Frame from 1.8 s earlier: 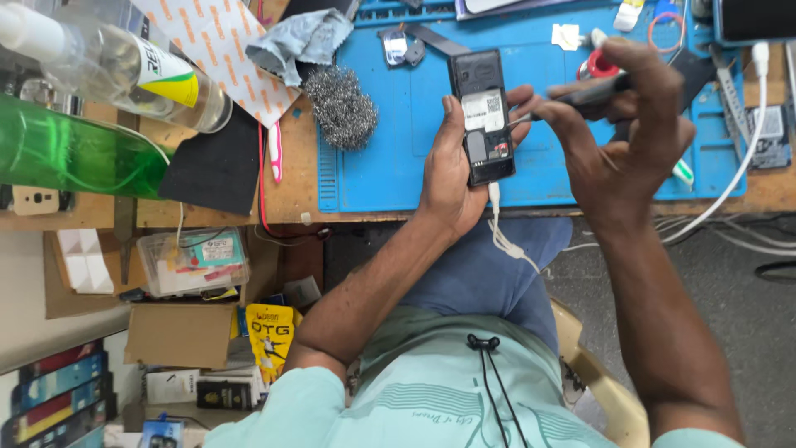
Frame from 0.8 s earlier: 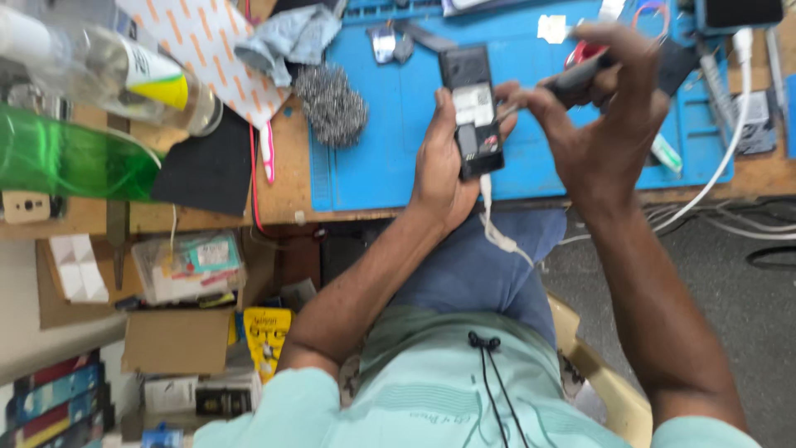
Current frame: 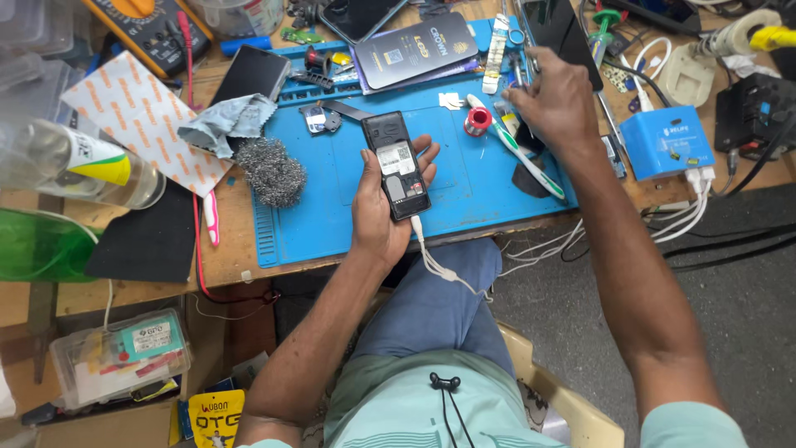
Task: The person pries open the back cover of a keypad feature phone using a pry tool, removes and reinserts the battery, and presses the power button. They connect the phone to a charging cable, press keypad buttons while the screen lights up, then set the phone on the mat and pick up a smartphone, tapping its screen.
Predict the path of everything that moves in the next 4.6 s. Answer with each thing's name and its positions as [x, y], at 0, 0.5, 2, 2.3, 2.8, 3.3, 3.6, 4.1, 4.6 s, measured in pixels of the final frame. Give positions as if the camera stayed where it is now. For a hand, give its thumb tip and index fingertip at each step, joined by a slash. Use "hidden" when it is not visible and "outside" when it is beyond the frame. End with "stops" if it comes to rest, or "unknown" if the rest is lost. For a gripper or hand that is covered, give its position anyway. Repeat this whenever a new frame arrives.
black keypad feature phone: [396, 165] [396, 156] [423, 153] [421, 156] [457, 164] [527, 243] [568, 268] [580, 285] [586, 337]
black-handled metal pry tool: [521, 70] [514, 91] stops
flat black phone battery: [527, 133] [540, 118] [404, 157] [404, 160] hidden hidden hidden hidden hidden
white multi-head charging cable: [446, 274] [448, 265] [444, 270] [446, 270] [477, 277] [536, 312] [561, 341] [579, 365] [600, 440]
left hand: [361, 151]/[401, 130] [362, 144]/[403, 123] [391, 142]/[433, 140] [390, 142]/[427, 135] [443, 169]/[436, 128] [520, 245]/[524, 228] [553, 276]/[559, 257] [572, 302]/[578, 290] [565, 344]/[568, 327]
right hand: [510, 94]/[532, 49] [538, 161]/[541, 92] [427, 186]/[427, 137] [417, 198]/[422, 146] [467, 209]/[474, 177] [546, 257]/[543, 244] [587, 276]/[577, 262] [591, 315]/[587, 299] [645, 360]/[607, 339]

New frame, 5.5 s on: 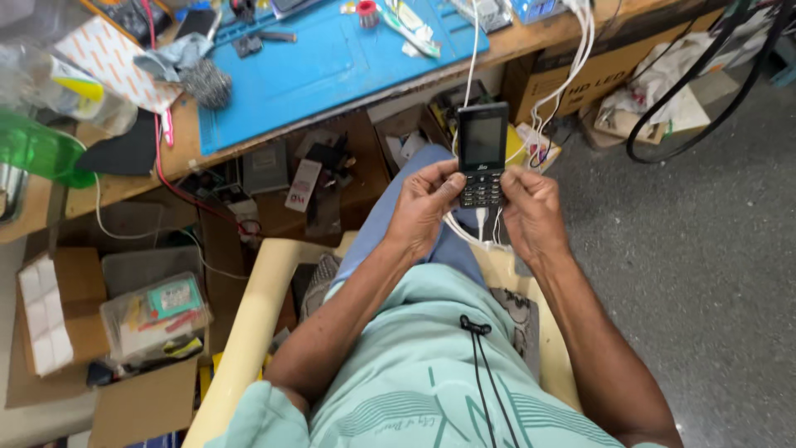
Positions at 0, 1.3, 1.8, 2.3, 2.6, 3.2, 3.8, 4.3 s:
black keypad feature phone: [481, 156] [492, 105] [508, 103] [513, 96] stops
white multi-head charging cable: [486, 245] [478, 206] [501, 201] [503, 193] [503, 194] [513, 198] stops
left hand: [460, 178]/[468, 164] [418, 149]/[412, 108] unknown
right hand: [506, 175]/[495, 176] [512, 106]/[490, 110] [538, 106]/[507, 106] [546, 99]/[511, 98] [544, 101]/[511, 99] stops

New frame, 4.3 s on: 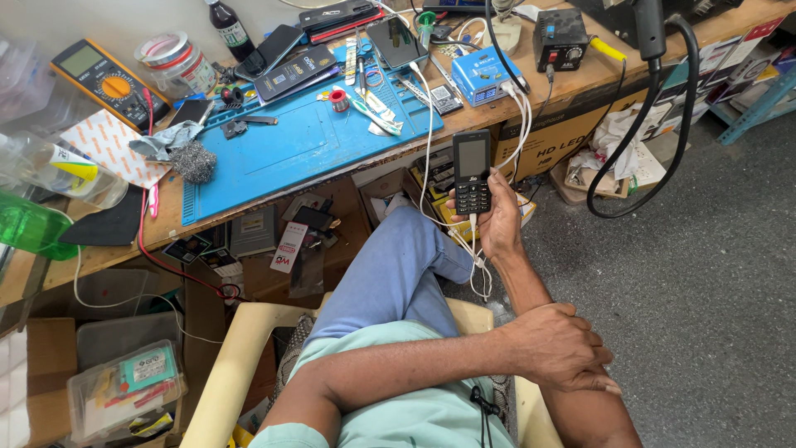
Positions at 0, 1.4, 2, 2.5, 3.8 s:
right hand: [495, 178]/[471, 172] [475, 197]/[460, 181] [477, 196]/[461, 178] stops

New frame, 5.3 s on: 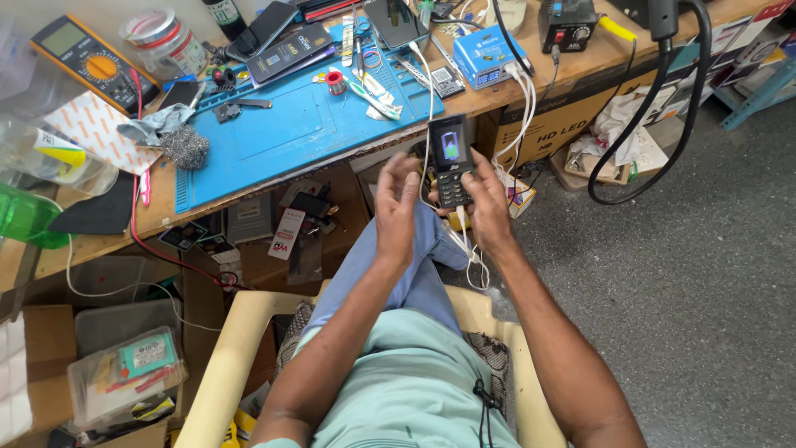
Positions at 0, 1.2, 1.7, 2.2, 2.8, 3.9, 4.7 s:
black keypad feature phone: [453, 163] [311, 120] [368, 140] [368, 154] [374, 154] [367, 153] [367, 162]
white multi-head charging cable: [474, 256] [417, 238] [450, 216] [448, 201] [440, 214] [420, 225] [427, 251]
left hand: [417, 179]/[416, 165] [281, 123]/[319, 107] [334, 143]/[382, 130] [374, 150]/[378, 143] [359, 152]/[381, 138] [360, 159]/[371, 146] [346, 160]/[374, 148]
right hand: [465, 176]/[458, 150] [409, 208]/[403, 207] [442, 182]/[439, 181] [440, 177]/[439, 166] [433, 189]/[430, 181] [413, 200]/[413, 194] outside

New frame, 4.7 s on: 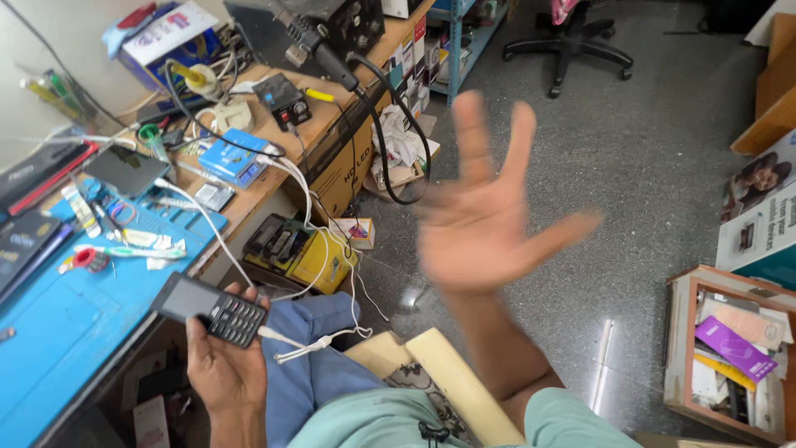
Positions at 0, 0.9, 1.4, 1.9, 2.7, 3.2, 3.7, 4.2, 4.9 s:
black keypad feature phone: [211, 310] [212, 250] [213, 265] [223, 265] [226, 256] [208, 254] [214, 259] [286, 256] [274, 254]
white multi-head charging cable: [322, 342] [320, 322] [316, 331] [316, 334] [299, 344] [290, 337] [295, 340] [331, 332] [330, 325]
left hand: [187, 324]/[210, 293] [174, 259]/[215, 230] [177, 273]/[221, 246] [185, 271]/[232, 246] [175, 268]/[237, 237] [169, 264]/[220, 237] [181, 266]/[218, 241] [269, 262]/[282, 246] [280, 279]/[280, 268]
right hand: [541, 244]/[515, 131] [477, 201]/[402, 83] [222, 220]/[224, 156] [311, 251]/[318, 160] [303, 371]/[278, 276] [287, 416]/[264, 316] [277, 246]/[271, 233] [303, 256]/[294, 247] [296, 282]/[286, 264]

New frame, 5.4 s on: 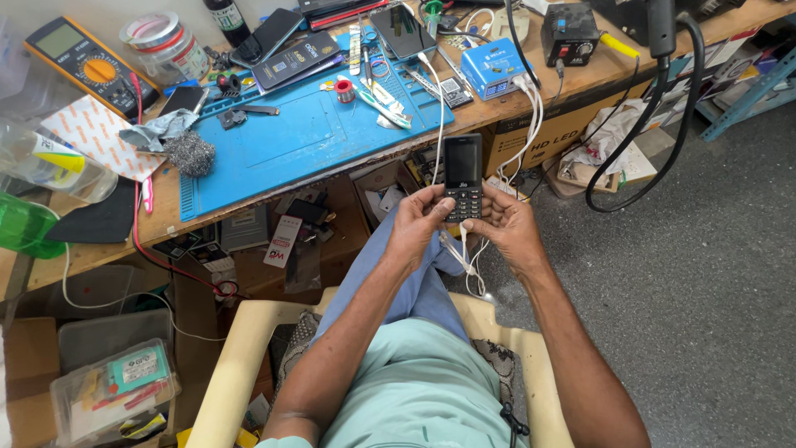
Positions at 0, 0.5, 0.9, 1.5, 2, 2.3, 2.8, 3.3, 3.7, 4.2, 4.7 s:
black keypad feature phone: [463, 178] [465, 175] [457, 180] [443, 192] [318, 167] [218, 154] [249, 110] [264, 108] [269, 109] [273, 100] [305, 106]
flat black phone battery: hidden hidden hidden hidden [324, 170] [225, 159] [253, 115] [268, 112] [272, 114] [277, 106] [308, 111]
white multi-head charging cable: [469, 269] [469, 266] [469, 270] [462, 285] [384, 240] [312, 199] [301, 168] [310, 158] [307, 157] [299, 156] [332, 176]
smartphone with light blue case: [402, 31] [402, 31] [402, 31] [402, 31] [402, 31] [402, 31] [402, 31] [386, 17] outside [407, 18] hidden
thick white charging cable: [442, 112] [442, 112] [442, 112] [442, 112] [442, 112] [442, 112] [442, 112] [442, 112] [426, 49] [443, 87] hidden
left hand: [452, 202]/[457, 190] [456, 223]/[445, 171] [458, 199]/[434, 145] [385, 144]/[397, 136] [281, 159]/[319, 134] [175, 154]/[213, 119] [215, 99]/[248, 80] [233, 96]/[265, 80] [242, 100]/[273, 83] [246, 94]/[278, 77] [279, 100]/[308, 92]
right hand: [465, 224]/[470, 187] [467, 222]/[474, 181] [464, 228]/[468, 186] [454, 236]/[451, 197] [358, 187]/[346, 150] [336, 85]/[329, 65] [385, 1]/outside [385, 48]/outside outside [413, 47]/[428, 10] [265, 49]/[263, 26]

